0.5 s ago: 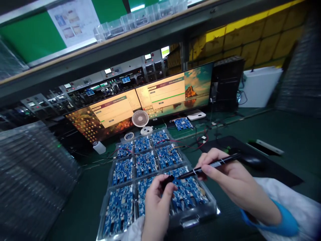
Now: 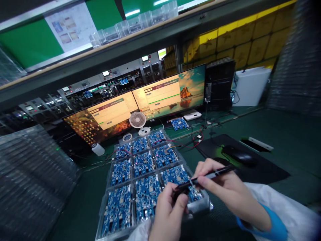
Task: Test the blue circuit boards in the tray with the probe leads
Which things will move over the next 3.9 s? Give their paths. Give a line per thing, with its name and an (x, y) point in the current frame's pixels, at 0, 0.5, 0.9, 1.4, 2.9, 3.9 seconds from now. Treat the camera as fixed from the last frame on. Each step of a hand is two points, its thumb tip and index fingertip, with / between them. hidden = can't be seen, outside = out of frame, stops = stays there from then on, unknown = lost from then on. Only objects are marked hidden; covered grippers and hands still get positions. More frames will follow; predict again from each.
black marker pen: (209, 176) (207, 177) (223, 195) (212, 154) (207, 162) (217, 157)
black pen cap: (181, 189) (181, 189) (184, 199) (195, 155) (189, 160) (198, 149)
red and black probe lead: (166, 141) (166, 141) (166, 141) (166, 141) (165, 142) (175, 143)
left hand: (184, 191)/(182, 194) (185, 189)/(185, 193) (190, 201)/(188, 202) (145, 160)/(170, 156) (155, 145)/(153, 147) (161, 150)/(165, 147)
right hand: (199, 175)/(201, 180) (199, 177)/(201, 178) (211, 204)/(210, 200) (212, 151)/(210, 152) (199, 160)/(197, 162) (210, 153)/(208, 153)

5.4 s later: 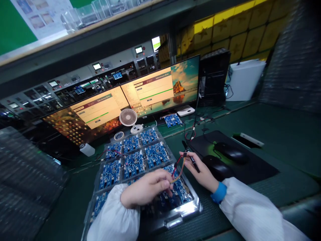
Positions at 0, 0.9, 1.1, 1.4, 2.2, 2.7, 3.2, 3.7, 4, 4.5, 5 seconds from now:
black marker pen: (193, 160) (195, 162) (193, 165) (194, 163) (196, 158) (198, 157) (198, 157) (198, 158) (197, 156) (195, 155) (198, 153)
black pen cap: (185, 146) (192, 144) (184, 148) (187, 147) (190, 143) (192, 143) (192, 143) (192, 144) (193, 143) (188, 145) (192, 142)
red and black probe lead: (177, 163) (173, 163) (172, 163) (158, 144) (167, 153) (173, 156) (174, 155) (175, 155) (166, 154) stops
orange probe lead: (180, 173) (178, 177) (179, 176) (180, 174) (173, 169) (175, 168) stops
left hand: (172, 178)/(171, 186) (170, 193)/(171, 196) (169, 189)/(170, 191) (149, 165)/(148, 154) (168, 183)/(171, 183) (170, 182)/(172, 182) (170, 183)/(171, 182) (170, 185)/(175, 183) (155, 175)/(164, 172) (159, 180)/(164, 179) (156, 175)/(160, 174)
right hand: (185, 162)/(184, 156) (187, 166)/(187, 162) (186, 167)/(185, 165) (186, 164)/(186, 162) (189, 162)/(187, 155) (189, 161)/(189, 154) (190, 161)/(190, 154) (190, 161)/(189, 155) (189, 161)/(190, 154) (185, 158)/(189, 152) (186, 154)/(191, 149)

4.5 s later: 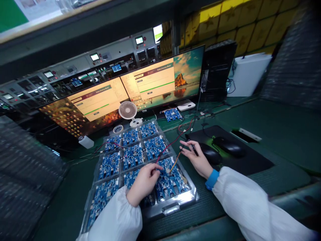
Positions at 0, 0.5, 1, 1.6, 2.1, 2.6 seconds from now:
red and black probe lead: (166, 148) (165, 147) (160, 149) (163, 152) (161, 153) (159, 146)
left hand: (158, 171)/(163, 170) (155, 167)/(158, 166) (144, 164)/(147, 165) (146, 171)/(151, 171) (145, 166)/(149, 167) (149, 163)/(150, 162)

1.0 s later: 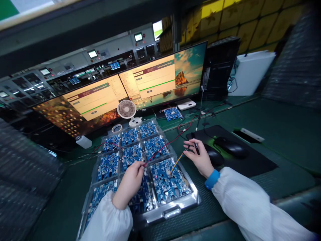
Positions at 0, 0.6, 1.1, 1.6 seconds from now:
left hand: (144, 165)/(147, 166) (146, 172)/(151, 173) (145, 167)/(149, 168) (149, 164)/(150, 163)

